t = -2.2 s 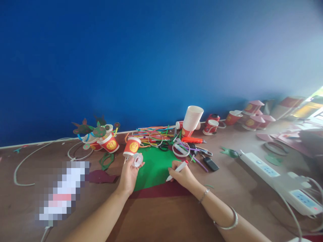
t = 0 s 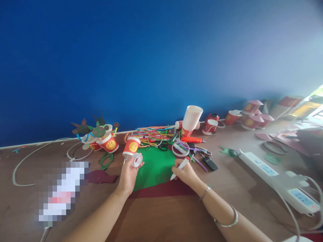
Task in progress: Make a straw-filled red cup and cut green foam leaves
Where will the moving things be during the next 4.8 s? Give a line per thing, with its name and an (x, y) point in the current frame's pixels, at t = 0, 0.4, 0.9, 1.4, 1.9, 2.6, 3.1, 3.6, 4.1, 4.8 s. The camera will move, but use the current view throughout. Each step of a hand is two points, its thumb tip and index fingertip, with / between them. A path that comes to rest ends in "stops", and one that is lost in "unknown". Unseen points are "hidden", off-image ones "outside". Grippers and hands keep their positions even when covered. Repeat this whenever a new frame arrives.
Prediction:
white marker with red end: (180, 168) (180, 167) (179, 167) (180, 167) (179, 167) (179, 167) (169, 164) stops
small white tape roll: (137, 160) (137, 160) (137, 160) (138, 160) (137, 160) (137, 160) (138, 160) (146, 155) (151, 154) (151, 154)
left hand: (132, 156)/(136, 154) (132, 157)/(136, 154) (132, 156)/(136, 154) (132, 157)/(136, 154) (132, 156)/(137, 154) (133, 156)/(136, 154) (135, 157)/(140, 156) (145, 152)/(148, 153) (150, 151)/(154, 152) (149, 150)/(152, 151)
right hand: (173, 169)/(178, 170) (172, 167)/(177, 169) (173, 167)/(177, 169) (174, 167)/(178, 169) (173, 168)/(177, 170) (172, 165)/(177, 169) (162, 160)/(166, 165) (160, 161)/(164, 166) (161, 164)/(166, 167) (162, 165)/(167, 167)

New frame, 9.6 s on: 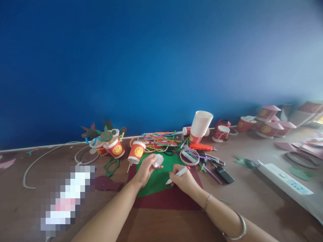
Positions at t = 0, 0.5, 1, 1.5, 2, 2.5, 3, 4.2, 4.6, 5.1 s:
white marker with red end: (178, 175) (178, 174) (177, 175) (178, 175) (178, 176) (177, 175) (181, 172) (172, 179) stops
right hand: (170, 174)/(175, 176) (170, 173)/(175, 175) (170, 174)/(175, 177) (169, 174)/(174, 177) (170, 175)/(174, 177) (169, 173)/(174, 177) (170, 167)/(176, 174) (164, 179)/(167, 181) stops

